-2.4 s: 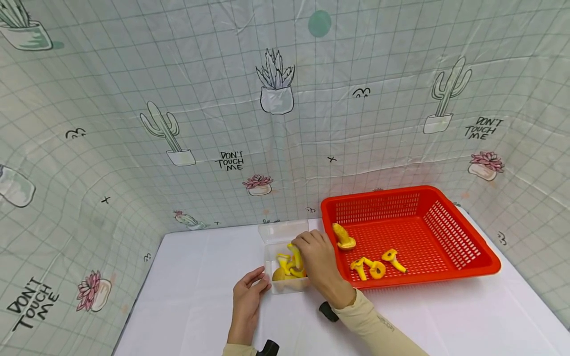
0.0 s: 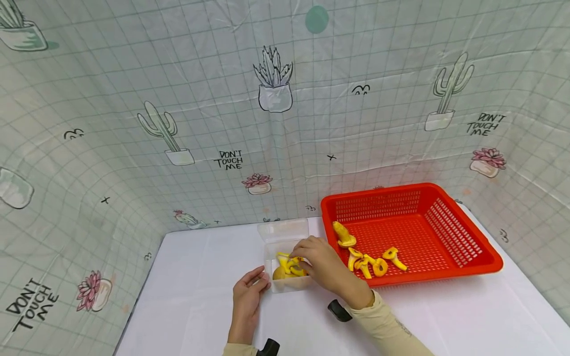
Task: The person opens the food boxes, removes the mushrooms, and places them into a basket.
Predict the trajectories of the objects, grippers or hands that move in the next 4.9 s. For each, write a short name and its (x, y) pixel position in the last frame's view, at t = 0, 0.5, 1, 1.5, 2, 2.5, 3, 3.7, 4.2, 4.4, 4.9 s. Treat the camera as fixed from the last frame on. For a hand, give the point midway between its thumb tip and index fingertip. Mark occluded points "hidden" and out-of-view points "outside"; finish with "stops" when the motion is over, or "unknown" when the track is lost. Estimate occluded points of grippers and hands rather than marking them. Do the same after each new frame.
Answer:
large tan round-capped mushroom: (280, 274) (280, 274) (281, 273) (279, 274) (278, 274) (278, 272) (281, 263) (304, 256) (328, 250) (338, 249) (364, 243)
right hand: (296, 260) (287, 267) (283, 270) (278, 272) (278, 271) (277, 265) (278, 255) (304, 247) (328, 240) (338, 240) (364, 233)

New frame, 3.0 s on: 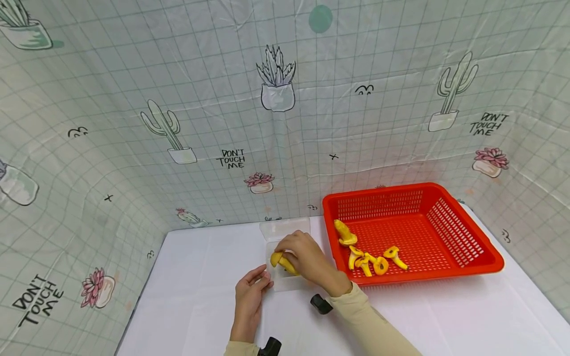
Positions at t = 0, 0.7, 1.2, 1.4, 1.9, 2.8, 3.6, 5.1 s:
large tan round-capped mushroom: (282, 262) (306, 255) (330, 249) (340, 248) (366, 242) (367, 229) stops
right hand: (280, 254) (306, 246) (330, 240) (339, 239) (365, 232) (374, 219) (293, 253) (284, 256)

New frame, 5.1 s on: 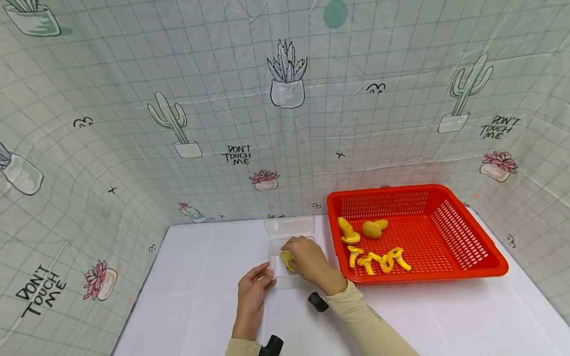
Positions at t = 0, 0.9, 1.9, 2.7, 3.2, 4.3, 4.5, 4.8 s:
small yellow chanterelle mushroom: (286, 259) (288, 265) (304, 252) (359, 236) (386, 239) stops
right hand: (288, 254) (290, 256) (310, 247) (366, 232) (380, 223) (300, 254) (295, 255) (295, 256)

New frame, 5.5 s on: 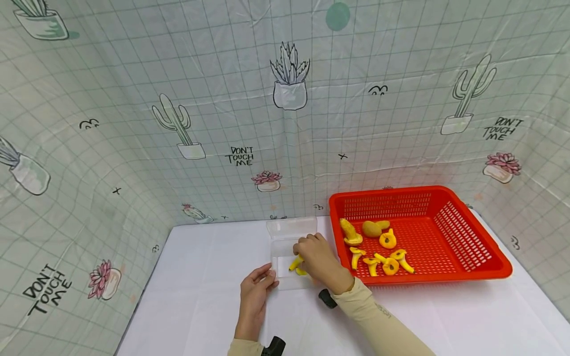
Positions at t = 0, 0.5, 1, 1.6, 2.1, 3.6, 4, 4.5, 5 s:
small yellow chanterelle mushroom: (297, 263) (296, 263) (297, 266) (295, 265) (294, 259) (323, 246) (361, 234) (369, 241) (368, 247)
right hand: (299, 260) (300, 260) (300, 259) (298, 258) (300, 250) (328, 237) (368, 227) (361, 234) (328, 251)

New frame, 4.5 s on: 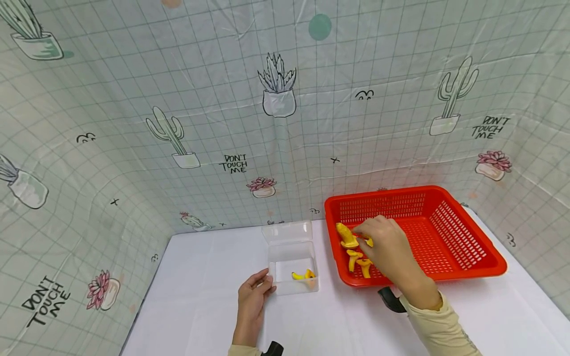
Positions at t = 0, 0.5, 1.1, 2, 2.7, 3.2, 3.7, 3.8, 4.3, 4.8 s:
small yellow chanterelle mushroom: (304, 275) (304, 275) (304, 275) (300, 276) (298, 276) (294, 270) (293, 261) (293, 260) (308, 253) (325, 250)
right hand: (355, 236) (323, 254) (307, 265) (303, 270) (303, 276) (300, 272) (300, 265) (301, 264) (316, 258) (334, 255)

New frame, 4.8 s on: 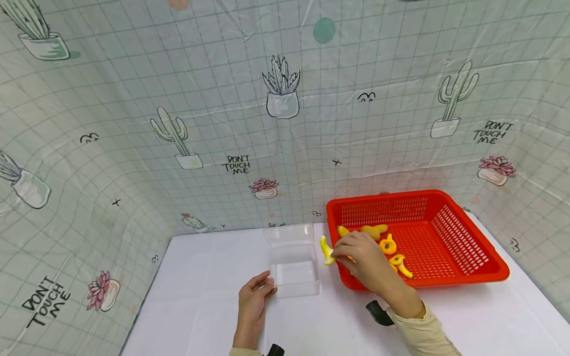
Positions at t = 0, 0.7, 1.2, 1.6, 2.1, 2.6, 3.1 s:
small yellow chanterelle mushroom: (327, 252) (340, 252) (347, 252) (355, 251) (373, 247) (397, 243) (415, 240)
right hand: (336, 258) (349, 258) (356, 259) (363, 258) (382, 256) (405, 251) (420, 247)

